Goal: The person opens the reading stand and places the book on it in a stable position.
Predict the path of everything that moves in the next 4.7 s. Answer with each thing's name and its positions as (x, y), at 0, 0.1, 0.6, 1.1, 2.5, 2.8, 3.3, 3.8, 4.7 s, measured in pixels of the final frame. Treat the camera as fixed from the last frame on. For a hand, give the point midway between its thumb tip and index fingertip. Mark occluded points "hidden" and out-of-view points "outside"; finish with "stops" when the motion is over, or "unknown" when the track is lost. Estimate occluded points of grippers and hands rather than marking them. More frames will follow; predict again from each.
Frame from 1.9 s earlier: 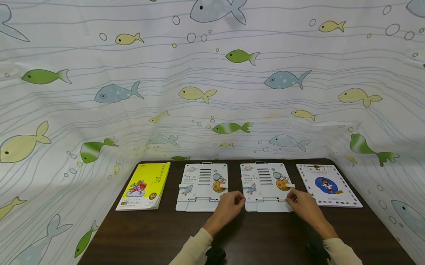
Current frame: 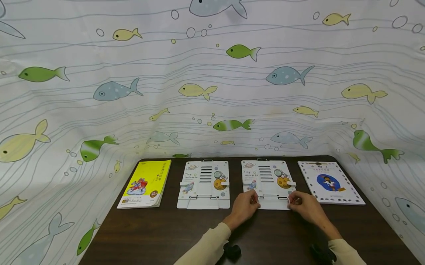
left hand: (256, 206) (255, 206) (252, 200) (240, 183) (238, 180) (238, 178) (237, 175) (237, 171) (238, 167)
right hand: (288, 206) (287, 206) (286, 204) (294, 185) (293, 182) (291, 181) (290, 174) (291, 172) (293, 185)

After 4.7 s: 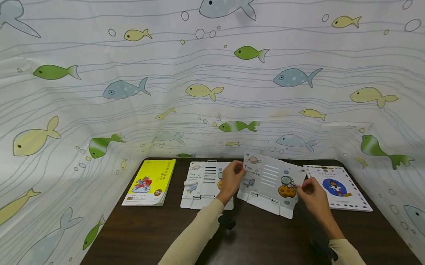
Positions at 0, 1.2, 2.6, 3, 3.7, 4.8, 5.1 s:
white folding reading stand: (270, 183) (260, 186) (260, 182) (261, 184) (266, 187) (265, 183) (265, 182)
left hand: (243, 168) (253, 158) (261, 192) (259, 193) (259, 197) (240, 173) (239, 167)
right hand: (298, 188) (263, 200) (261, 199) (270, 163) (270, 156) (288, 160) (291, 161)

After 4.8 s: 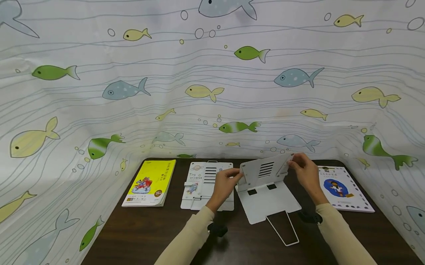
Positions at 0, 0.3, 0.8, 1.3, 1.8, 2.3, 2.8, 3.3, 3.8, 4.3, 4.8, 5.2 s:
left hand: (241, 174) (240, 167) (240, 163) (240, 165) (240, 165) (240, 165) (240, 165) (240, 166) (240, 167) (241, 170) (241, 177) (241, 179)
right hand: (289, 160) (292, 162) (296, 163) (270, 217) (271, 247) (272, 246) (273, 230) (269, 202) (273, 201) stops

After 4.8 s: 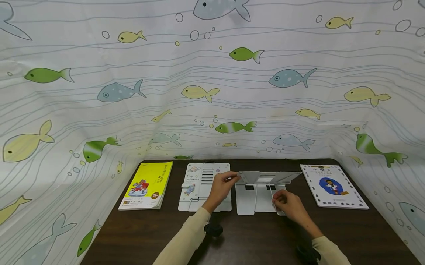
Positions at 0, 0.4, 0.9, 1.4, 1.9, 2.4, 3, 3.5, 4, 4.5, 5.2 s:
white folding reading stand: (264, 186) (264, 187) (265, 187) (265, 187) (266, 187) (269, 187) stops
left hand: (238, 178) (238, 180) (237, 179) (236, 180) (237, 181) (243, 187) (260, 198) (277, 206) (276, 204) (255, 179) (248, 168)
right hand: (271, 202) (271, 202) (282, 195) (295, 181) (295, 177) (293, 169) (284, 157) unknown

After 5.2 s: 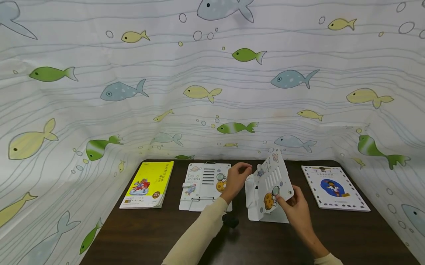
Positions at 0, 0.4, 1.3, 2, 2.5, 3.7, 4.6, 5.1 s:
white folding reading stand: (272, 186) (271, 187) (270, 190) (268, 187) (267, 178) (265, 170) stops
left hand: (249, 169) (253, 168) (251, 166) (243, 167) (240, 170) (238, 165) (255, 180) (265, 194)
right hand: (279, 191) (281, 193) (283, 195) (287, 187) (290, 168) (287, 157) (335, 183) (347, 201)

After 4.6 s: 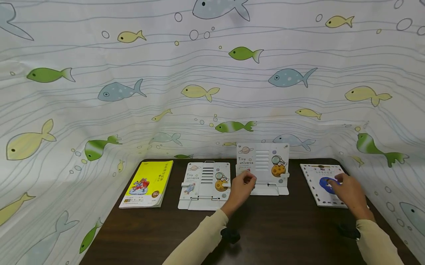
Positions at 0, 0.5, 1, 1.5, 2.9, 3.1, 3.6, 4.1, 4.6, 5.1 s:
white book with blue circle picture: (331, 185) (331, 185) (330, 189) (328, 188) (309, 170) (298, 167) (276, 163) (268, 156) (267, 153) (265, 154)
left hand: (253, 179) (263, 193) (261, 195) (261, 193) (268, 171) (266, 167) (257, 163) (250, 156) (249, 153) (246, 154)
right hand: (334, 181) (346, 199) (344, 204) (348, 198) (328, 177) (315, 174) (293, 167) (288, 161) (287, 156) (284, 155)

